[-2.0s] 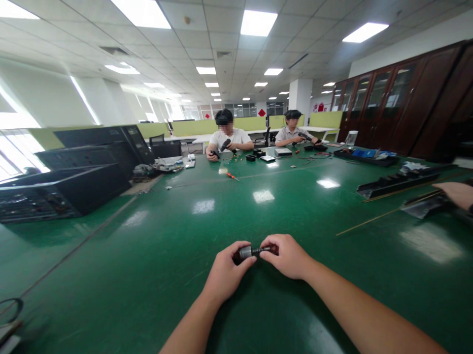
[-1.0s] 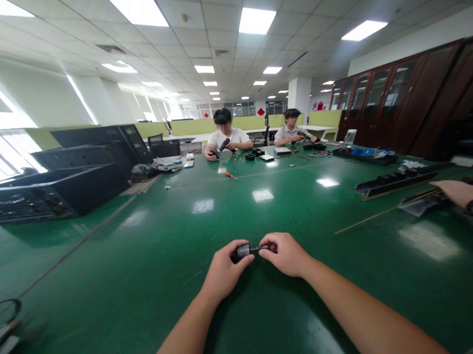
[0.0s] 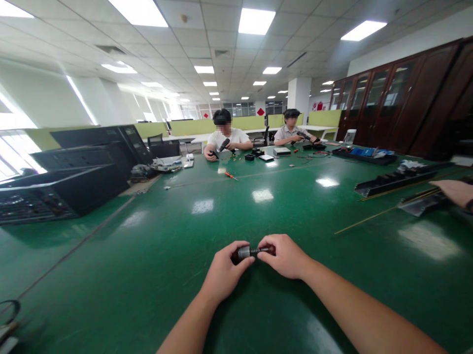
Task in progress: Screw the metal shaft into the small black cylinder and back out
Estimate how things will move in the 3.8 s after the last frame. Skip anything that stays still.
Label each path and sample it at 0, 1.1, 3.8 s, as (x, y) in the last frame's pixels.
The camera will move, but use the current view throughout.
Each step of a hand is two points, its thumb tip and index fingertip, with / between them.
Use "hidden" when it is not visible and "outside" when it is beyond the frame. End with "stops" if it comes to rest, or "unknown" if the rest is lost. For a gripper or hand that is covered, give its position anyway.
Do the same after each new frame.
black and silver cylinder with shaft: (245, 253) (244, 252) (123, 300)
left hand: (251, 258)/(251, 246) (251, 257)/(251, 246) (152, 300)/(140, 285)
right hand: (260, 256)/(258, 254) (262, 254)/(260, 252) (266, 231)/(263, 249)

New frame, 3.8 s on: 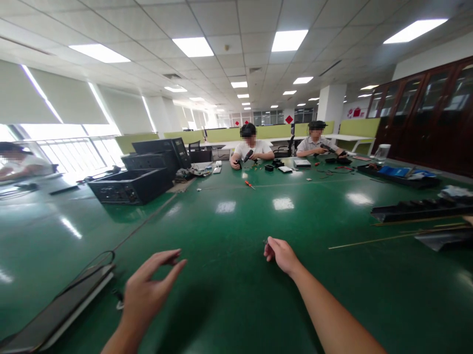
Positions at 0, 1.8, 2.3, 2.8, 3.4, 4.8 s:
black and silver cylinder with shaft: hidden hidden hidden hidden (239, 244) (250, 243)
right hand: (268, 237)/(265, 252) (268, 228)/(265, 240) (265, 229)/(264, 241) (265, 230)/(264, 239) (263, 239)/(262, 236) (257, 242)/(257, 244)

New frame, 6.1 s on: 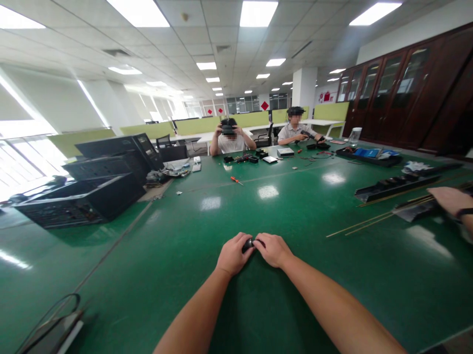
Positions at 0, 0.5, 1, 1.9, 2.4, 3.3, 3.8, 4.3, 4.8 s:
right hand: (255, 242)/(257, 246) (255, 242)/(257, 246) (255, 243)/(255, 246) (255, 249)/(255, 251) (256, 252)/(256, 252) stops

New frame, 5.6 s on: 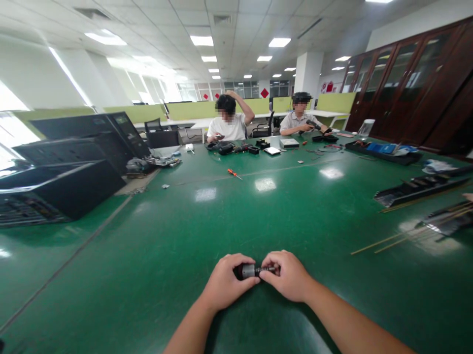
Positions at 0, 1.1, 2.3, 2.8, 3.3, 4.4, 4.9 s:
black and silver cylinder with shaft: (248, 270) (245, 264) (234, 254) hidden hidden hidden hidden
left hand: (258, 280)/(257, 266) (253, 271)/(253, 259) (243, 257)/(236, 250) unknown
right hand: (263, 274)/(264, 274) (266, 267)/(266, 266) (286, 228)/(284, 246) (275, 236)/(277, 253) (266, 264)/(262, 262) (268, 259)/(256, 261) (267, 259)/(256, 262)

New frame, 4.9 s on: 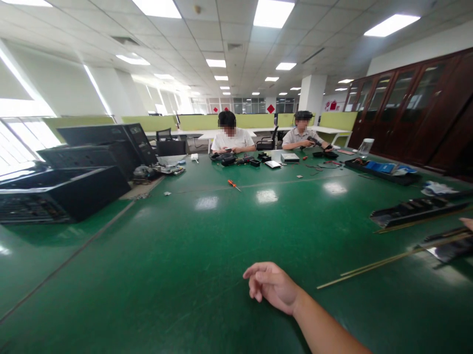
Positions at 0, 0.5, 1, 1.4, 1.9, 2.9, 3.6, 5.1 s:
black and silver cylinder with shaft: hidden (154, 314) (235, 280) (236, 283) (236, 282) (236, 282) (234, 285) (230, 283)
right hand: (255, 275)/(244, 278) (251, 283)/(243, 274) (247, 289)/(244, 276) (248, 286)/(244, 281) (249, 284)/(247, 282) (250, 283)/(247, 281) (250, 285)/(247, 283) (250, 281)/(248, 279)

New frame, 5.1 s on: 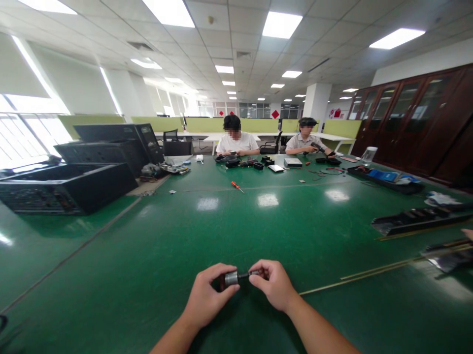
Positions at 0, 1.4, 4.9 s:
right hand: (251, 278)/(249, 277) (252, 274)/(250, 271) (246, 285)/(238, 284)

